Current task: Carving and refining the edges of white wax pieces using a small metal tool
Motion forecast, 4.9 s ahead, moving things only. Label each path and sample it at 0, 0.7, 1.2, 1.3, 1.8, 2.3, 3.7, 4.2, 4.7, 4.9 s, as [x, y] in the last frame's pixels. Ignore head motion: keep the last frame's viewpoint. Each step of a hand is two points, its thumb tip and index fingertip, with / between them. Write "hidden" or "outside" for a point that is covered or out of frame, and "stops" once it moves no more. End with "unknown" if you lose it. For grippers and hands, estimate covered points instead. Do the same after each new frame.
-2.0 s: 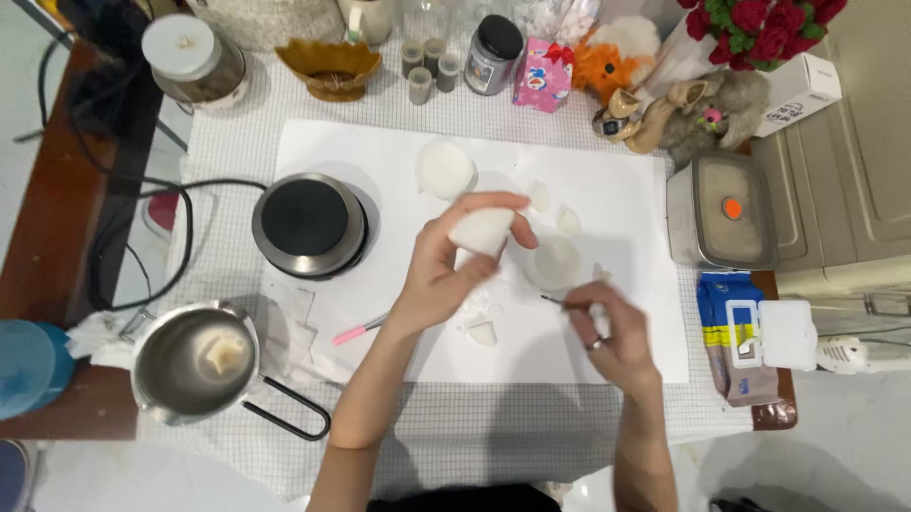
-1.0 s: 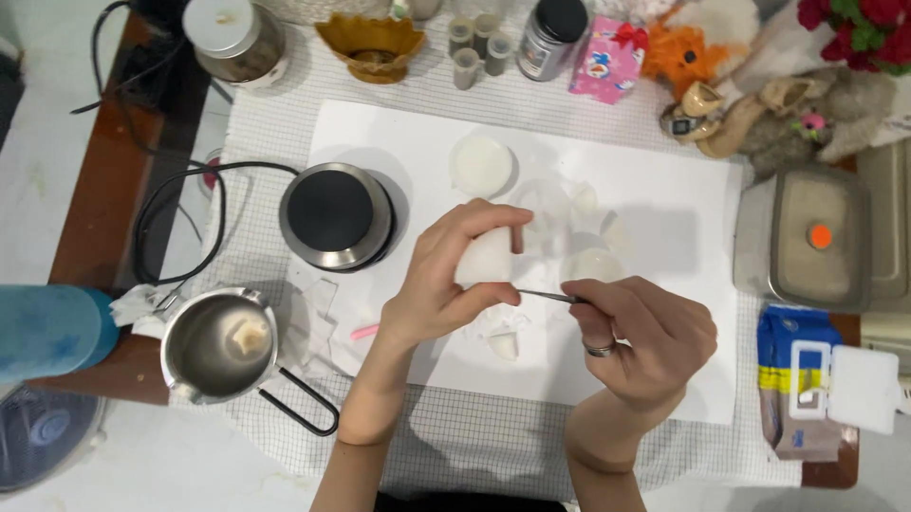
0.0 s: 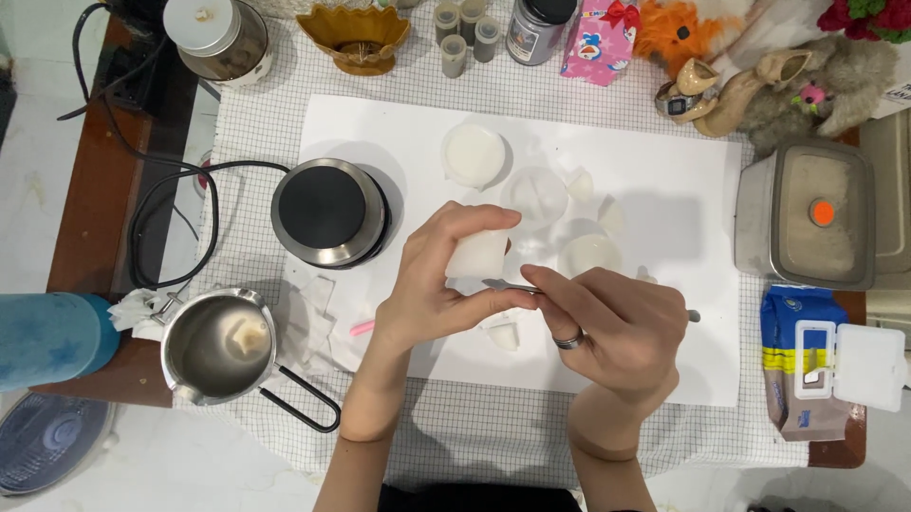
white wax wedge: [478, 256] [477, 272] [481, 279] [482, 278] [496, 276] [489, 287] [489, 287] [495, 264] [491, 264] [489, 272]
small metal carving tool: [521, 289] [523, 298] [524, 305] [524, 305] [556, 312] [540, 322] [536, 315] [534, 292] [528, 282] [531, 280]
left hand: [538, 299]/[512, 213] [538, 308]/[517, 240] [542, 317]/[524, 251] [542, 318]/[524, 251] [563, 317]/[536, 247] [558, 341]/[523, 251] [554, 322]/[526, 252] [545, 302]/[527, 235] [544, 285]/[526, 244] [552, 279]/[525, 255]
right hand: [548, 288]/[535, 276] [555, 283]/[535, 283] [550, 281]/[539, 288] [549, 280]/[538, 290] [581, 293]/[565, 294] [569, 303]/[553, 300] [590, 284]/[549, 294] [563, 280]/[541, 278] [594, 272]/[542, 267] [602, 273]/[548, 265]

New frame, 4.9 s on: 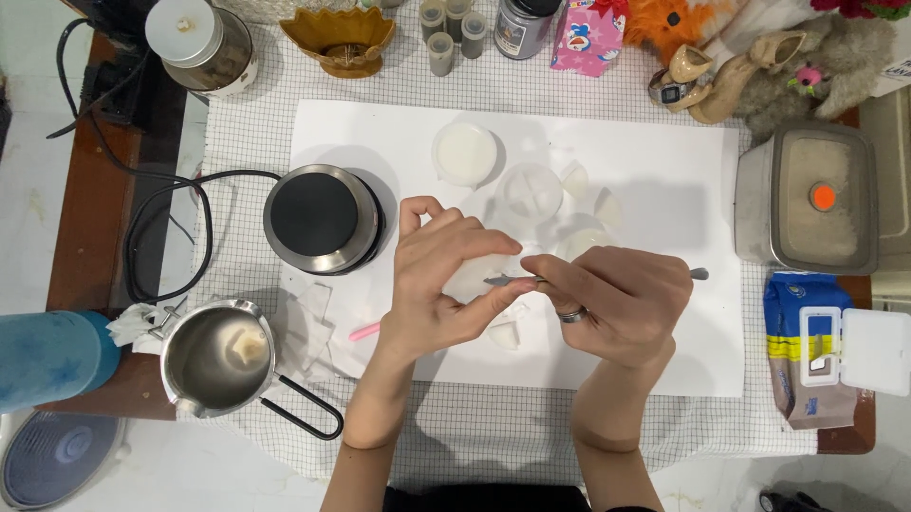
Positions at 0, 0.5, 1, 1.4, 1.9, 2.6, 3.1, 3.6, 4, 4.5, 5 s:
white wax wedge: [477, 274] [458, 280] [474, 250] [475, 258] [469, 274] [462, 272] [450, 253] [470, 232] [471, 259] [485, 269] [485, 269]
small metal carving tool: [522, 280] [514, 270] [524, 274] [522, 278] [526, 286] [514, 271] [500, 245] [530, 266] [530, 279] [530, 285] [534, 262]
left hand: [540, 280]/[513, 256] [532, 268]/[501, 262] [542, 278]/[507, 222] [539, 288]/[516, 231] [536, 289]/[513, 253] [532, 277]/[520, 254] [515, 243]/[499, 247] [537, 279]/[502, 197] [542, 295]/[517, 224] [547, 291]/[532, 236] [554, 263]/[532, 245]
right hand: [594, 270]/[538, 264] [580, 253]/[531, 256] [575, 253]/[533, 261] [561, 253]/[531, 266] [571, 262]/[530, 271] [530, 263]/[523, 264] [531, 239]/[518, 239] [537, 259]/[533, 257] [540, 275]/[536, 267] [533, 278]/[537, 278] [547, 254]/[546, 259]

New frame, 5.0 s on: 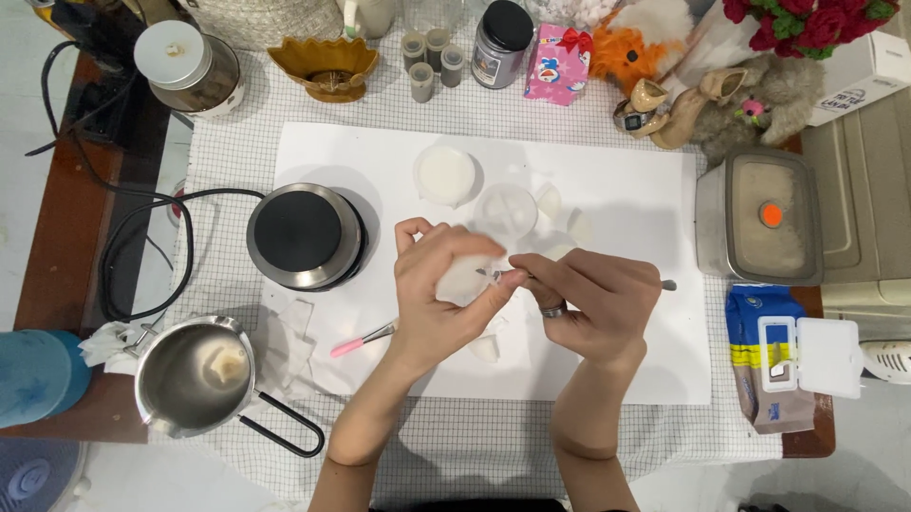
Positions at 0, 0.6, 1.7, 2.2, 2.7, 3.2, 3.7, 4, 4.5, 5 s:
white wax wedge: [464, 279] [463, 283] [457, 279] [447, 293] [444, 260] [450, 289] [444, 276] [461, 259] [469, 256] [462, 257]
small metal carving tool: [510, 273] [505, 282] [503, 289] [501, 286] [506, 289] [502, 287] [524, 281] [538, 283] [523, 286] [512, 285]
left hand: [527, 273]/[507, 255] [514, 278]/[503, 259] [516, 289]/[499, 244] [508, 285]/[498, 269] [515, 298]/[474, 231] [511, 288]/[498, 263] [492, 289]/[447, 243] [496, 288]/[476, 240] [512, 301]/[488, 183] [506, 289]/[497, 203]
right hand: [521, 265]/[521, 270] [519, 269]/[516, 276] [513, 279]/[512, 283] [508, 277]/[508, 276] [510, 274]/[512, 270] [508, 281]/[509, 278] [533, 270]/[532, 264] [537, 278]/[541, 271] [521, 278]/[524, 277] [520, 276]/[515, 275]

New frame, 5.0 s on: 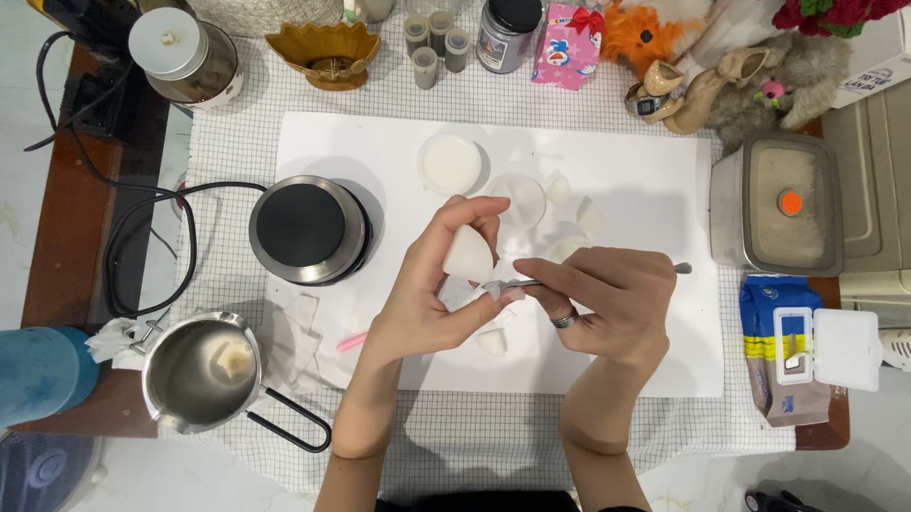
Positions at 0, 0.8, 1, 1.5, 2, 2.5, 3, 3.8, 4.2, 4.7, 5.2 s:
white wax wedge: [468, 255] [467, 281] [465, 276] [463, 283] [469, 266] [470, 267] [478, 260] [473, 264] [480, 273] [474, 250] [469, 271]
small metal carving tool: [521, 283] [522, 299] [520, 300] [517, 297] [515, 290] [507, 283] [524, 284] [517, 271] [516, 279] [510, 272] [506, 271]
left hand: [515, 287]/[505, 198] [522, 300]/[511, 237] [519, 302]/[501, 230] [517, 296]/[512, 241] [527, 290]/[506, 217] [518, 275]/[516, 219] [534, 283]/[517, 207] [522, 268]/[507, 226] [513, 275]/[505, 252] [508, 261]/[488, 226] [508, 271]/[495, 254]

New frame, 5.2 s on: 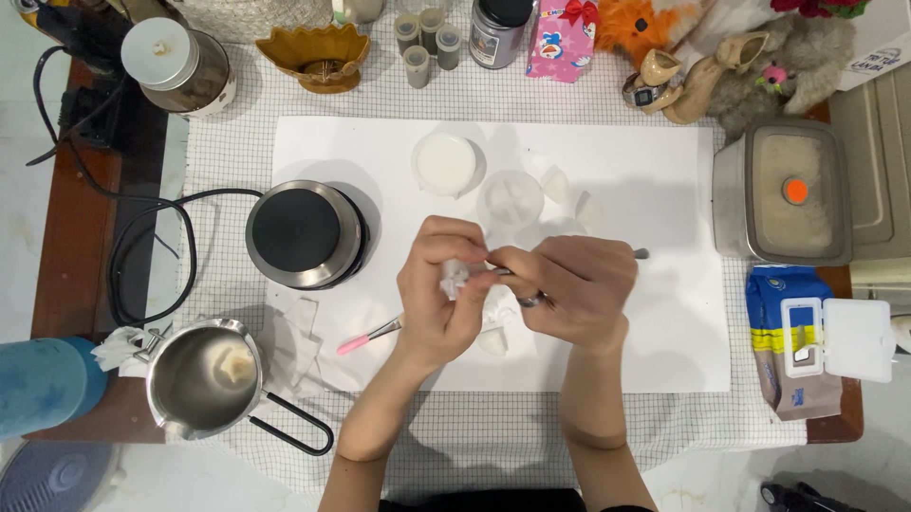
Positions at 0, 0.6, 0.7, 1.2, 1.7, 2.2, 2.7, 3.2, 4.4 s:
white wax wedge: [455, 273] [434, 248] [438, 249] [422, 266] [420, 250] [422, 266] [422, 254] [445, 275] [446, 282]
small metal carving tool: [494, 272] [455, 269] [455, 271] [439, 257] [439, 270] [441, 275] [446, 266] [474, 275] [481, 273]
left hand: [493, 272]/[482, 254] [478, 255]/[444, 216] [476, 256]/[453, 223] [465, 247]/[451, 248] [462, 258]/[434, 217] [466, 269]/[441, 247] [469, 257]/[444, 231] [478, 274]/[468, 257] [478, 276]/[471, 265]
right hand: [505, 263]/[503, 265] [488, 263]/[480, 252] [486, 262]/[477, 254] [471, 257]/[471, 245] [466, 261]/[464, 257] [468, 264]/[465, 261] [472, 264]/[471, 252] [486, 273]/[483, 264] [488, 272]/[488, 266]

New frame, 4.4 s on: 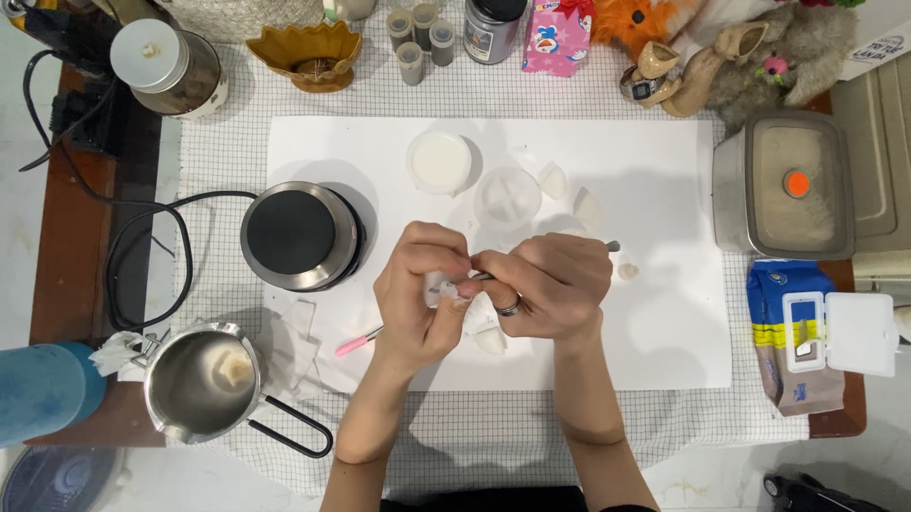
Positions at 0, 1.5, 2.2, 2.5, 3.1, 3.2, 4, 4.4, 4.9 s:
small metal carving tool: [474, 277] [478, 279] [496, 291] [498, 291] [490, 288] [490, 285] [507, 285] [506, 271] [491, 286]
left hand: [471, 281]/[465, 270] [480, 276]/[450, 270] [509, 290]/[466, 256] [506, 289]/[474, 267] [494, 283]/[487, 263] [491, 285]/[486, 259] [509, 282]/[510, 244] [505, 274]/[513, 264] [501, 290]/[503, 262]
right hand: [481, 277]/[482, 270] [479, 278]/[485, 267] [504, 281]/[519, 285] [510, 279]/[518, 281] [493, 281]/[504, 274] [492, 278]/[504, 275] [518, 275]/[519, 273] [517, 269]/[519, 264] [504, 281]/[501, 268]

